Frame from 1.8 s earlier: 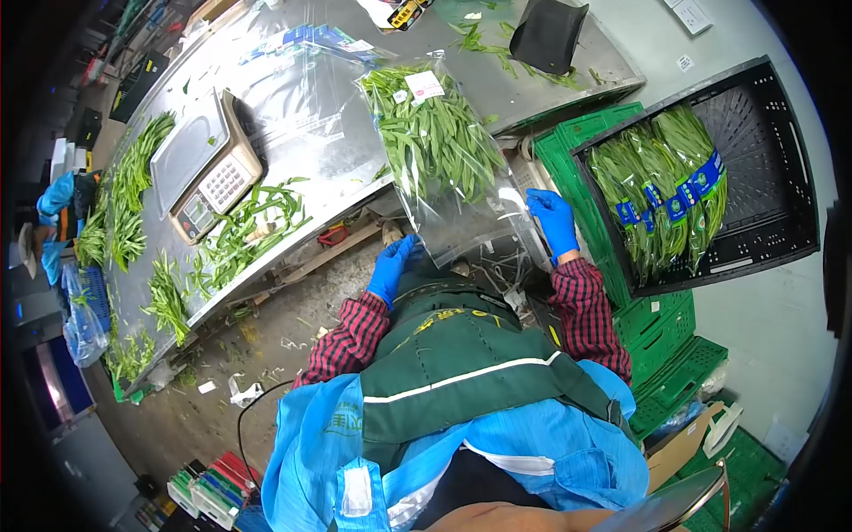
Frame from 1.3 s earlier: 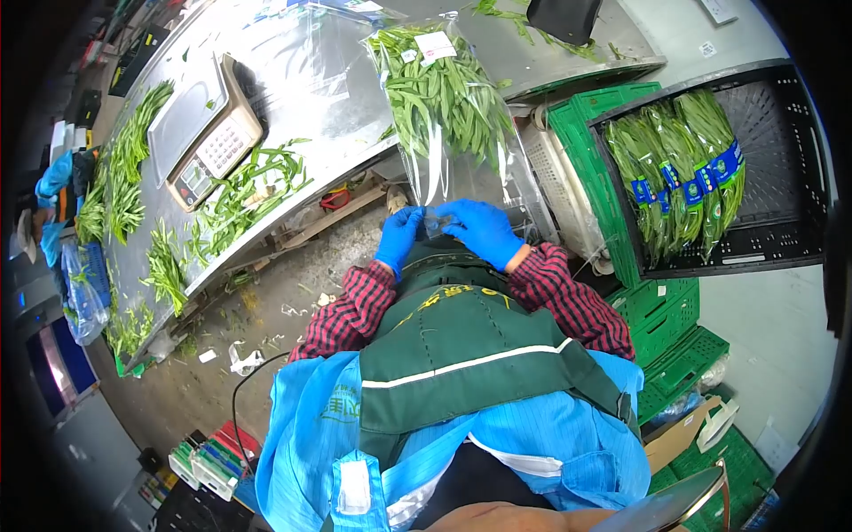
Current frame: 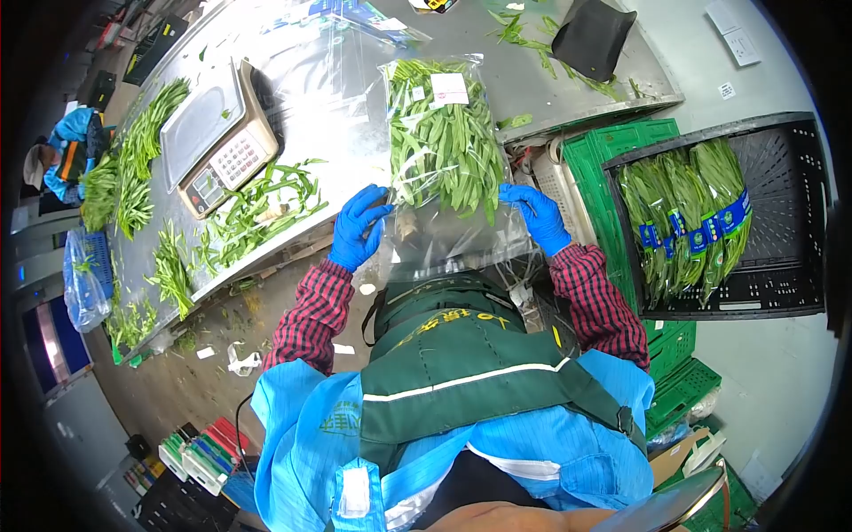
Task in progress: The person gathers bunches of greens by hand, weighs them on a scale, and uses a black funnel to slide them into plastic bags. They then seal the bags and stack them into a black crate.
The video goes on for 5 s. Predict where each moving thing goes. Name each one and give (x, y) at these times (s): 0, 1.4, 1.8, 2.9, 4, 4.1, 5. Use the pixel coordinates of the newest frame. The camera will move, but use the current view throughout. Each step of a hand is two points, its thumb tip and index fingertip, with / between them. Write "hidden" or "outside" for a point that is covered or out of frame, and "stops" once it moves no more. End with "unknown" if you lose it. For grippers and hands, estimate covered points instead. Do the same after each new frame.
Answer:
clear bag of greens with blue label: (443, 144) (430, 146) (431, 144) (420, 99) (472, 55) (478, 57) (650, 205)
left hand: (383, 216)/(388, 206) (368, 207)/(375, 207) (374, 194)/(360, 177) (309, 87)/(329, 61) (424, 45)/(448, 48) (431, 47)/(455, 50) (662, 132)/(669, 169)
right hand: (514, 203)/(506, 196) (499, 179)/(495, 187) (497, 180)/(491, 191) (512, 93)/(503, 96) (578, 203)/(585, 192) (561, 173)/(571, 154) (691, 272)/(739, 264)

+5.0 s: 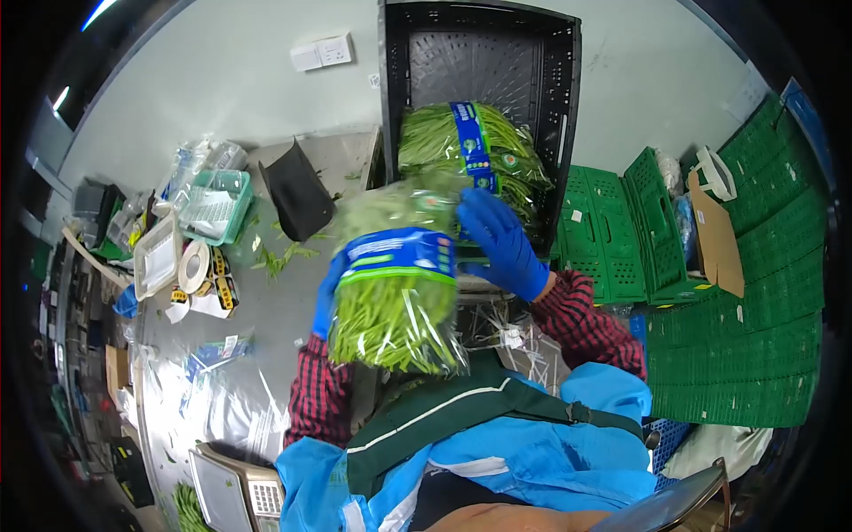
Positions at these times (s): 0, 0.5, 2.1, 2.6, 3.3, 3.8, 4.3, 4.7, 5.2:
clear bag of greens with blue label: (397, 277) (480, 102) (480, 125) (480, 125) hidden hidden hidden hidden hidden
left hand: (338, 254)/(374, 246) (382, 264)/(405, 254) (388, 412)/(389, 399) (369, 437)/(371, 424) (383, 521)/(382, 512) outside outside outside outside
right hand: (466, 251)/(459, 208) (509, 115)/(508, 99) (440, 223)/(405, 248) (429, 275)/(433, 271) (344, 498)/(346, 499) outside outside outside outside

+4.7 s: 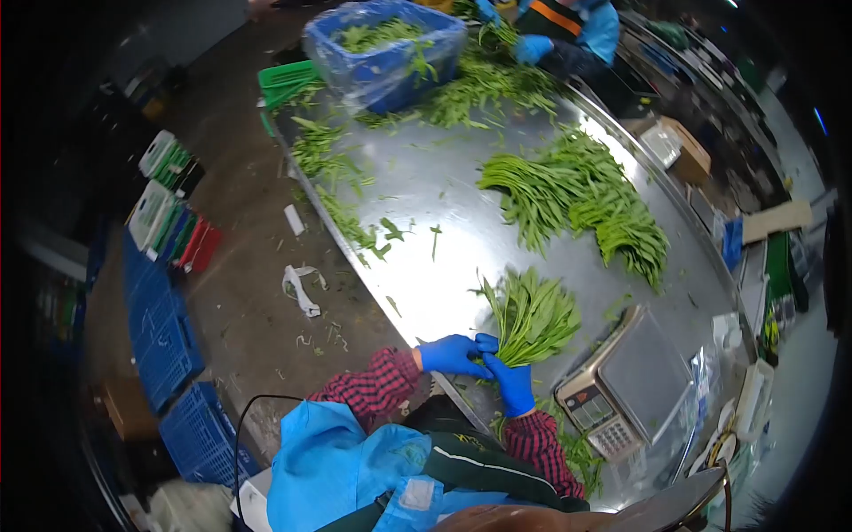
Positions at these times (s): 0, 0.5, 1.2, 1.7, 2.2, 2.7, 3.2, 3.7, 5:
large bunch of leafy greens: (528, 321) (582, 325) (555, 261) (684, 304) (659, 369) stops
small bunch of leafy greens: (631, 237) (631, 237) (631, 237) (631, 237) (631, 237) (631, 237) (645, 246) (643, 249) (550, 335)
left hand: (483, 378)/(490, 358) (504, 204)/(522, 150) (530, 268)/(524, 255) (670, 351)/(665, 306) (642, 341)/(637, 309) (629, 262)/(625, 219) (630, 264)/(628, 219) (622, 264)/(622, 230) (504, 383)/(524, 368)
right hand: (487, 357)/(485, 343) (544, 324)/(545, 320) (536, 265)/(540, 261) (676, 346)/(678, 341) (659, 414)/(667, 419) (607, 369)/(616, 359) (597, 359)/(604, 344) (594, 348)/(598, 334) (533, 361)/(524, 364)

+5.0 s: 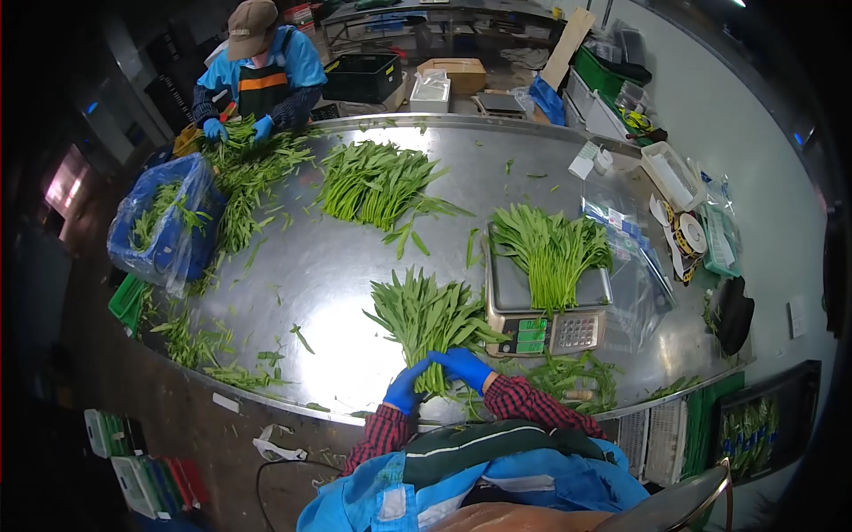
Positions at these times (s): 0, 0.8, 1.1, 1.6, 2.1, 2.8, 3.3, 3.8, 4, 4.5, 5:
small bunch of leafy greens: (426, 326) (428, 330) (401, 323) (401, 327) (411, 336) (433, 368) (413, 377) stops
left hand: (432, 389)/(433, 366) (434, 364)/(436, 354) (412, 360)/(414, 352) (405, 361)/(410, 353) (420, 374)/(422, 364) (449, 408)/(449, 398) (430, 420)/(417, 406) (572, 343)/(567, 336) (584, 293)/(570, 290) (577, 271)/(570, 266) (595, 260)/(591, 241)
right hand: (432, 356)/(432, 362) (459, 345)/(444, 346) (466, 347)/(462, 341) (564, 258)/(563, 246) (563, 288)/(578, 274) (452, 412)/(451, 403) (510, 442)/(503, 430) (559, 425)/(552, 420) (565, 430)/(557, 426) (571, 407)/(563, 404) (651, 334)/(644, 331)

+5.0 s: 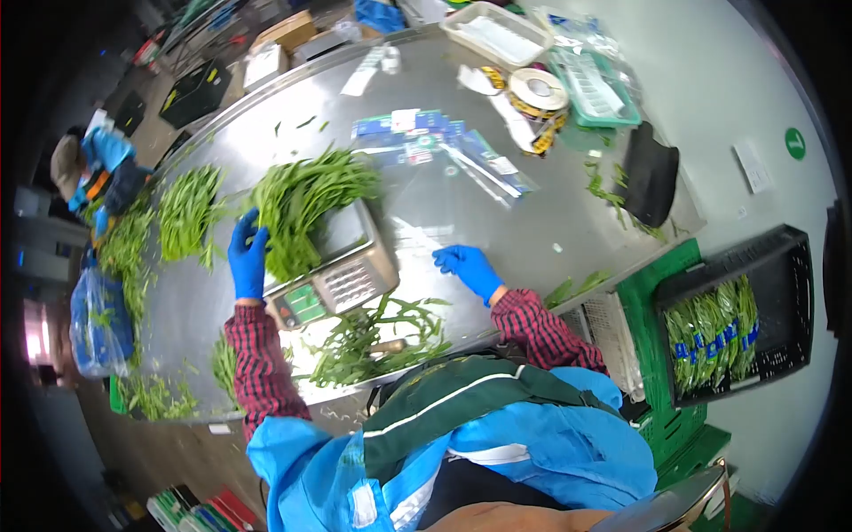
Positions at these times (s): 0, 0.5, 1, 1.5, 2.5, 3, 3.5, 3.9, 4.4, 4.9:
large bunch of leafy greens: (306, 203) (306, 203) (306, 203) (306, 203) (285, 215) (425, 185) (463, 218) (470, 225) stops
black funnel sheet: (648, 176) (653, 169) (653, 167) (519, 215) (481, 273) stops
single leafy stalk: (260, 206) (173, 187) (177, 379) hidden hidden hidden hidden hidden hidden hidden
left hand: (263, 230)/(255, 213) (195, 238)/(193, 225) (210, 400)/(203, 395) (242, 399)/(233, 398) (255, 233)/(265, 224) (389, 229)/(412, 217) (446, 266)/(438, 254) (453, 255)/(440, 247) (455, 261)/(439, 248) (476, 313)/(475, 307)
right hand: (442, 258)/(433, 256) (620, 174)/(648, 178) (648, 172)/(651, 177) (522, 256)/(532, 251) (274, 241)/(275, 229) (393, 259)/(403, 223) (468, 286)/(477, 244) (514, 242)/(522, 226) (505, 238)/(508, 216) (495, 273)/(487, 267)

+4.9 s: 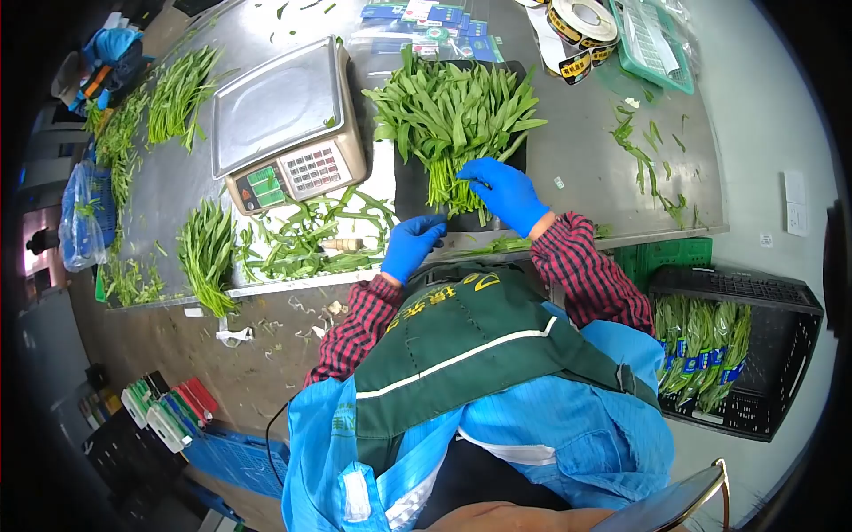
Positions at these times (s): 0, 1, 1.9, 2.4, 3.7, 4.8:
large bunch of leafy greens: (453, 126) (453, 126) (445, 136) (446, 139) (489, 164) hidden
black funnel sheet: (459, 180) (459, 180) (437, 176) (450, 180) (475, 169) (561, 217)
empty clear bag with blue label: hidden hidden hidden hidden (489, 76) (478, 120)
left hand: (442, 228)/(443, 221) (464, 210)/(448, 213) (429, 238)/(428, 242) (356, 322)/(350, 323) (438, 189)/(388, 161) (451, 145)/(449, 130)
right hand: (471, 186)/(464, 178) (463, 173)/(459, 162) (462, 177)/(459, 163) (531, 144)/(511, 140) (488, 155)/(481, 117) (544, 272)/(586, 239)

